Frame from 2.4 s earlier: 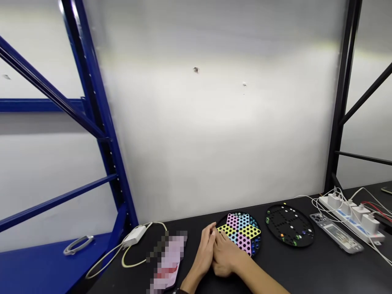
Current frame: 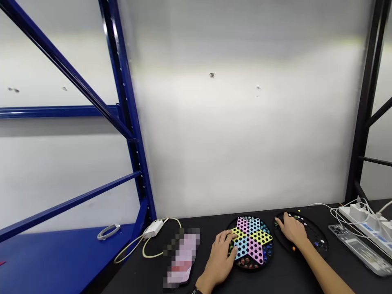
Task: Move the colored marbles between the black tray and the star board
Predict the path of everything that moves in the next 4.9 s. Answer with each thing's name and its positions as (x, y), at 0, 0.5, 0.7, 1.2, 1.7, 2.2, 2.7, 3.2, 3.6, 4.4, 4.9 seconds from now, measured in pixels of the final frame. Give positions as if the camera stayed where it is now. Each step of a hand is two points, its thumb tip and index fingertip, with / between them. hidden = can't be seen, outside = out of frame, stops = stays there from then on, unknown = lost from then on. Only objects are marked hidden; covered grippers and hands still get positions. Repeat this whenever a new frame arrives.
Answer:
handful of green marbles: hidden hidden hidden hidden hidden (290, 212) hidden hidden hidden hidden (232, 225)
left hand: (236, 247)/(238, 237) (236, 247)/(238, 237) (237, 247)/(238, 237) (236, 247)/(238, 236) (236, 246)/(238, 236) (236, 247)/(238, 237) (227, 234)/(228, 229) (226, 231)/(228, 228) (234, 242)/(235, 231) (226, 238)/(229, 229) (228, 241)/(232, 231)
right hand: (278, 217)/(284, 219) (271, 225)/(271, 225) (276, 213)/(278, 220) (290, 213)/(290, 218) (302, 216)/(300, 217) (286, 203)/(285, 208) (226, 205)/(232, 216) (228, 225)/(226, 226) (254, 227)/(250, 226) (247, 223)/(244, 226) (249, 221)/(247, 225)

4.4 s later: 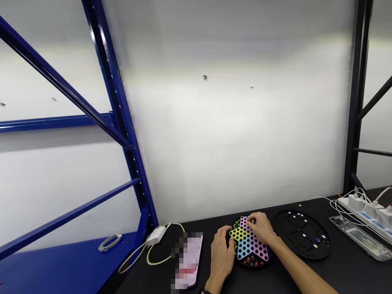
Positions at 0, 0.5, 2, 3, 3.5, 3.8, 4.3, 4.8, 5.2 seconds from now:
round black tray with printed underside: (301, 234) (301, 234) (251, 237) (252, 239) (252, 239) (253, 239) (285, 220) (308, 229) (306, 230)
left hand: (230, 238)/(232, 228) (232, 240)/(235, 230) (233, 246)/(231, 229) (242, 250)/(231, 229) (242, 250)/(232, 229) (240, 245)/(232, 226) (237, 236)/(235, 220) (236, 237)/(236, 224) (237, 237)/(236, 226)
right hand: (249, 221)/(247, 224) (252, 218)/(250, 223) (268, 225)/(266, 221) (262, 238)/(262, 220) (262, 238)/(262, 219) (264, 233)/(265, 213) (302, 204)/(301, 200) (288, 235)/(281, 233) (262, 226)/(263, 220)

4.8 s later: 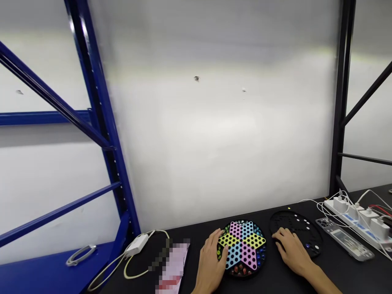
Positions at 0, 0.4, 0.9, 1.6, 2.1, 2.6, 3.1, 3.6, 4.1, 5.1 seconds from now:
right hand: (277, 241)/(271, 239) (252, 233)/(253, 226) (254, 226)/(254, 231) (254, 228)/(255, 236) (269, 211)/(273, 222) (262, 214)/(262, 223) (258, 230)/(255, 230) (261, 234)/(256, 233) (262, 230)/(262, 232) (267, 223)/(266, 227)

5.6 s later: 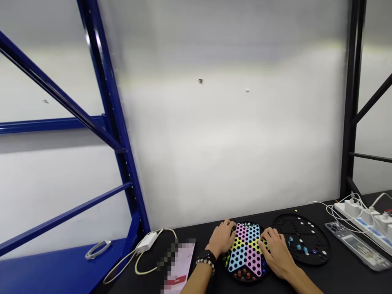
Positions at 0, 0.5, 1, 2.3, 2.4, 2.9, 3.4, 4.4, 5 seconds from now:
left hand: (235, 231)/(237, 227) (234, 233)/(234, 236) (233, 233)/(229, 242) (224, 245)/(228, 246) (224, 243)/(228, 245) (261, 230)/(262, 231) (230, 256)/(232, 252) (228, 245)/(224, 242) (224, 249)/(228, 250)
right hand: (259, 241)/(261, 243) (256, 248)/(262, 244) (259, 245)/(264, 245) (292, 220)/(290, 226) (296, 217)/(291, 222) (265, 227)/(263, 241) (295, 225)/(294, 226) (239, 283)/(246, 245) (239, 281)/(246, 244)

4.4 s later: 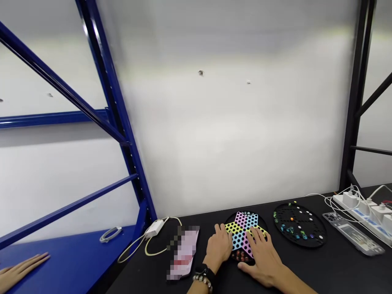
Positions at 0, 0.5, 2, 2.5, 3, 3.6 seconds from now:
left hand: (228, 231)/(225, 229) (225, 235)/(228, 236) (227, 238)/(230, 236) (229, 214)/(233, 231) (260, 235)/(263, 232) (241, 264)/(240, 259)
right hand: (238, 263)/(245, 232) (238, 262)/(245, 231) (240, 262)/(245, 232) (249, 226)/(244, 229) (256, 221)/(253, 228) (294, 212)/(295, 220)

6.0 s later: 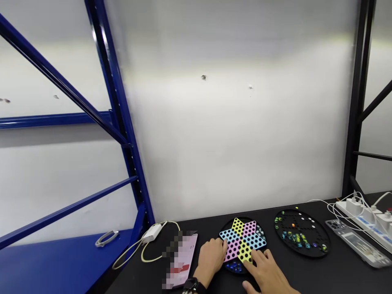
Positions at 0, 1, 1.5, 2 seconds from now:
handful of blue marbles: (234, 266) (234, 266) (234, 266) (223, 248)
left hand: (225, 247)/(225, 241) (262, 244)/(265, 245) (234, 274)/(237, 268) (217, 252)/(227, 243)
right hand: (243, 285)/(243, 266) (255, 230)/(248, 238) (287, 219)/(289, 223) (255, 261)/(251, 249)

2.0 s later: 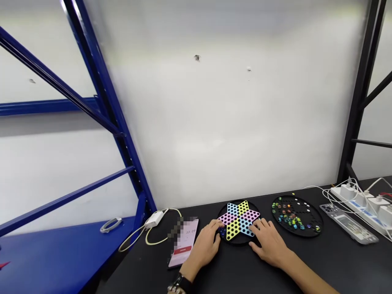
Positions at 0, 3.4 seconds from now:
round star game board: (239, 220) (243, 229)
left hand: (216, 235)/(225, 228) (225, 224)/(223, 226)
right hand: (252, 242)/(248, 232) (244, 259)/(244, 245)

